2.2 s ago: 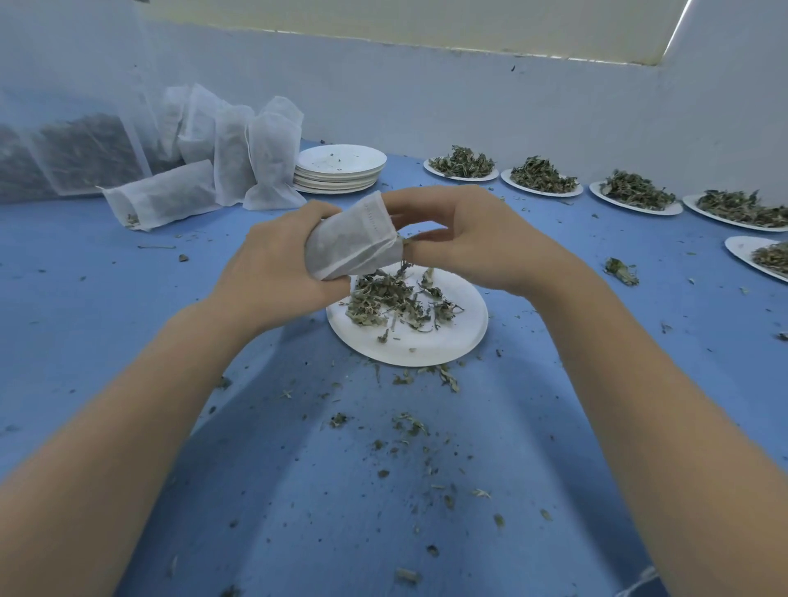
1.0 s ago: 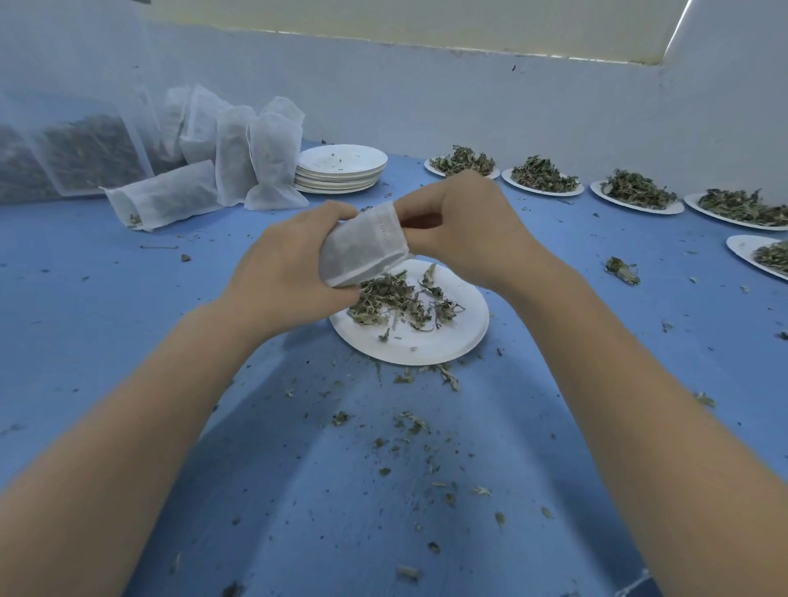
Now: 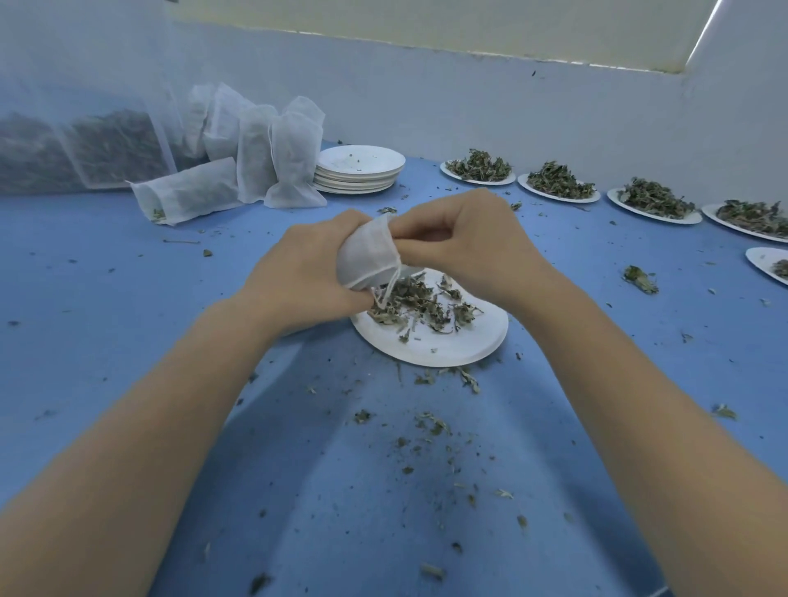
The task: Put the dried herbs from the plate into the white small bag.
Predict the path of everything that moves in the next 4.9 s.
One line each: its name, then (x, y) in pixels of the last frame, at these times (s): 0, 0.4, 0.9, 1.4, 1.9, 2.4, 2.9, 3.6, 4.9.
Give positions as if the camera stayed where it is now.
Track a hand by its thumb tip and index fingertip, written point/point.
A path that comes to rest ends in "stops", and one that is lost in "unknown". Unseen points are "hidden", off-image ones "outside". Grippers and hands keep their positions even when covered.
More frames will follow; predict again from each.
small white mesh bag: (364, 256) (351, 233) (356, 237) (359, 247) (393, 260) (397, 259) (393, 258) (382, 258) (370, 252)
bunch of dried herbs: (419, 304) (419, 304) (412, 311) (439, 278) (438, 315) (438, 315) (438, 315) (438, 315) (423, 322)
left hand: (371, 291)/(381, 238) (351, 267)/(348, 206) (354, 269)/(349, 213) (354, 278)/(356, 220) (390, 287)/(385, 230) (409, 284)/(396, 231) (422, 280)/(401, 238) (379, 290)/(383, 228) (368, 282)/(359, 231)
right hand: (381, 249)/(373, 237) (393, 237)/(390, 250) (381, 295)/(385, 270) (426, 264)/(420, 255) (409, 248)/(399, 235) (410, 261)/(402, 245) (418, 277)/(398, 251) (423, 252)/(396, 235) (452, 296)/(397, 300)

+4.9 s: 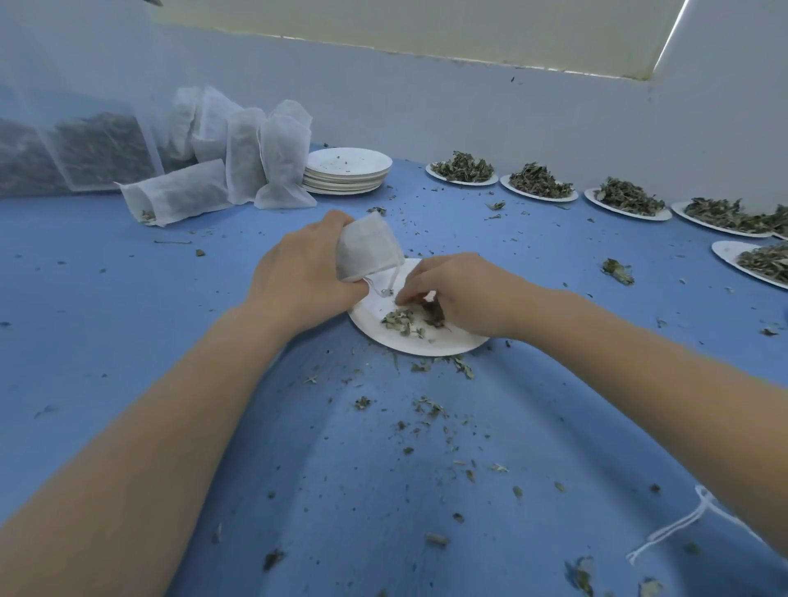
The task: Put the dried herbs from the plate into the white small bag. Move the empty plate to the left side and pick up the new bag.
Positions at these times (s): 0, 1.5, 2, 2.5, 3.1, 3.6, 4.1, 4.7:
small white mesh bag: (363, 249) (363, 250) (362, 250) (364, 251) (357, 239) (344, 242) (255, 149) (249, 152)
white paper plate: (416, 308) (416, 308) (416, 308) (416, 308) (416, 308) (417, 303) (385, 186) (342, 154)
left hand: (362, 277)/(353, 228) (361, 276)/(351, 230) (363, 277)/(353, 230) (371, 280)/(363, 229) (380, 261)/(362, 220) (362, 279)/(336, 229) (292, 168)/(242, 152) (258, 178)/(220, 148)
right hand: (444, 289)/(391, 294) (376, 330)/(382, 321) (402, 311)/(400, 318) (378, 225)/(366, 228) (370, 238)/(348, 228) (387, 335)/(445, 255) (354, 213)/(431, 172) (310, 167)/(365, 165)

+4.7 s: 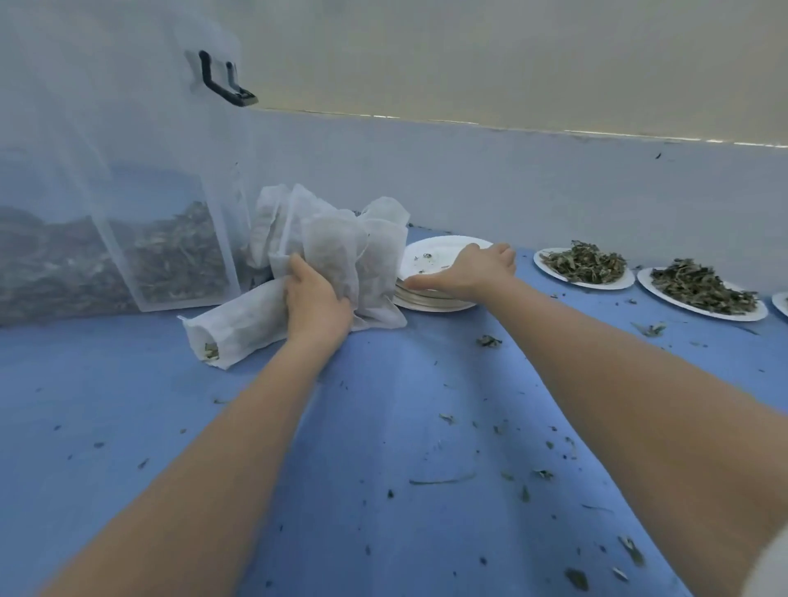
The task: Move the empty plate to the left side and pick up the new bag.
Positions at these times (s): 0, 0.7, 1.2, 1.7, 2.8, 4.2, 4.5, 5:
white paper plate: (584, 271) (584, 271) (584, 271) (581, 267) (748, 576) outside stops
bunch of dried herbs: (585, 262) (585, 262) (585, 262) (587, 258) (786, 587) outside stops
left hand: (342, 295)/(302, 260) (553, 279)/(533, 246) unknown
right hand: (404, 280)/(466, 269) (553, 269)/(587, 288) unknown

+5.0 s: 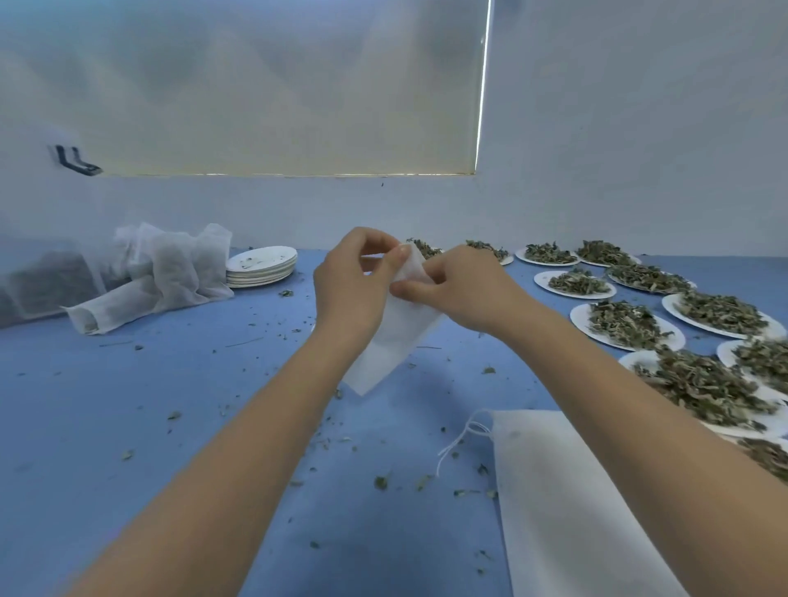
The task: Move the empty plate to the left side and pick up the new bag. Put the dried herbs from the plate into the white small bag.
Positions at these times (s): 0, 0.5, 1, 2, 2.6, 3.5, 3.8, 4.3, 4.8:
small white mesh bag: (394, 327) (387, 308) (345, 296) (316, 321) (322, 317) (332, 309) (328, 312) (316, 314) (314, 324)
left hand: (405, 242)/(401, 246) (402, 230)/(401, 232) (369, 302)/(373, 257) (308, 325)/(309, 301) (318, 321)/(315, 297) (339, 316)/(321, 300) (334, 317)/(316, 303) (317, 318)/(298, 306) (311, 324)/(298, 309)
right hand: (394, 281)/(438, 298) (380, 269)/(433, 272) (374, 258)/(374, 280) (350, 318)/(352, 309) (353, 283)/(346, 283) (329, 300)/(320, 292) (344, 304)/(325, 289) (362, 342)/(363, 340) (374, 315)/(372, 313)

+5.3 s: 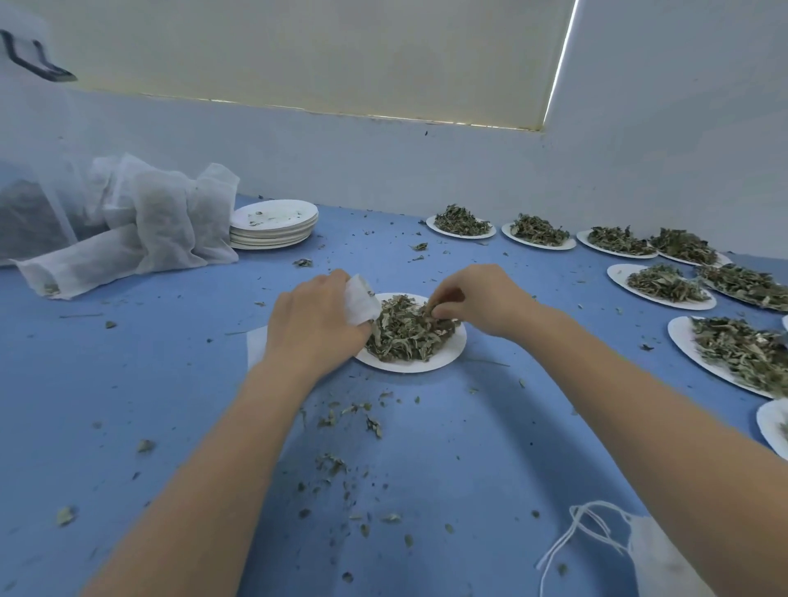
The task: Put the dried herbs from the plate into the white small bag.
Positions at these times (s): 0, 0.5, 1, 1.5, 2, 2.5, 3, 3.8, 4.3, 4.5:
small white mesh bag: (357, 303) (364, 293) (369, 296) (352, 294) (361, 301) (373, 304) (372, 298) (363, 290) (375, 300) (368, 296)
left hand: (362, 310)/(344, 295) (373, 306)/(351, 287) (383, 306)/(360, 281) (359, 303)/(339, 276) (367, 309)/(349, 279) (385, 312)/(367, 277) (387, 308)/(368, 264) (388, 300)/(367, 279) (400, 320)/(390, 269) (378, 326)/(371, 271)
right hand: (433, 309)/(427, 306) (383, 279)/(375, 265) (383, 286)/(372, 253) (402, 328)/(396, 317) (404, 281)/(396, 273) (375, 303)/(356, 300) (375, 288)/(374, 255) (379, 277)/(373, 269) (385, 314)/(377, 323) (398, 304)/(360, 297)

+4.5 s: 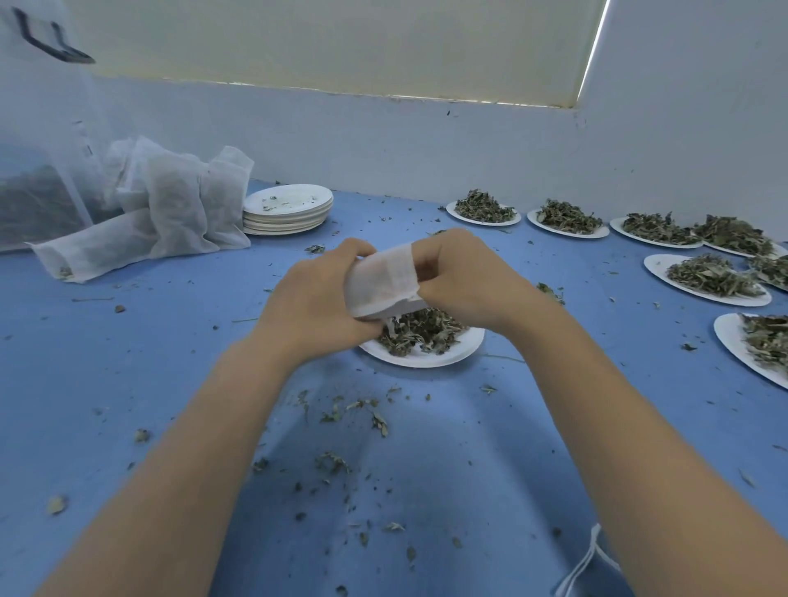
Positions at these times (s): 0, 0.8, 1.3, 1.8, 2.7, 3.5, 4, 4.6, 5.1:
small white mesh bag: (377, 284) (338, 279) (364, 291) (372, 292) (357, 293) (372, 297) stops
left hand: (387, 317)/(380, 258) (331, 303)/(322, 262) (354, 310)/(343, 269) (369, 312)/(357, 274) (356, 311)/(341, 272) (362, 313)/(347, 278) (374, 306)/(354, 272) (384, 310)/(368, 274) (377, 313)/(362, 269)
right hand: (409, 293)/(368, 285) (392, 302)/(384, 300) (406, 279)/(395, 275) (402, 288)/(381, 278) (411, 328)/(411, 302) (406, 286)/(391, 279) (395, 290)/(377, 260) (406, 300)/(365, 282) (392, 294)/(376, 280)

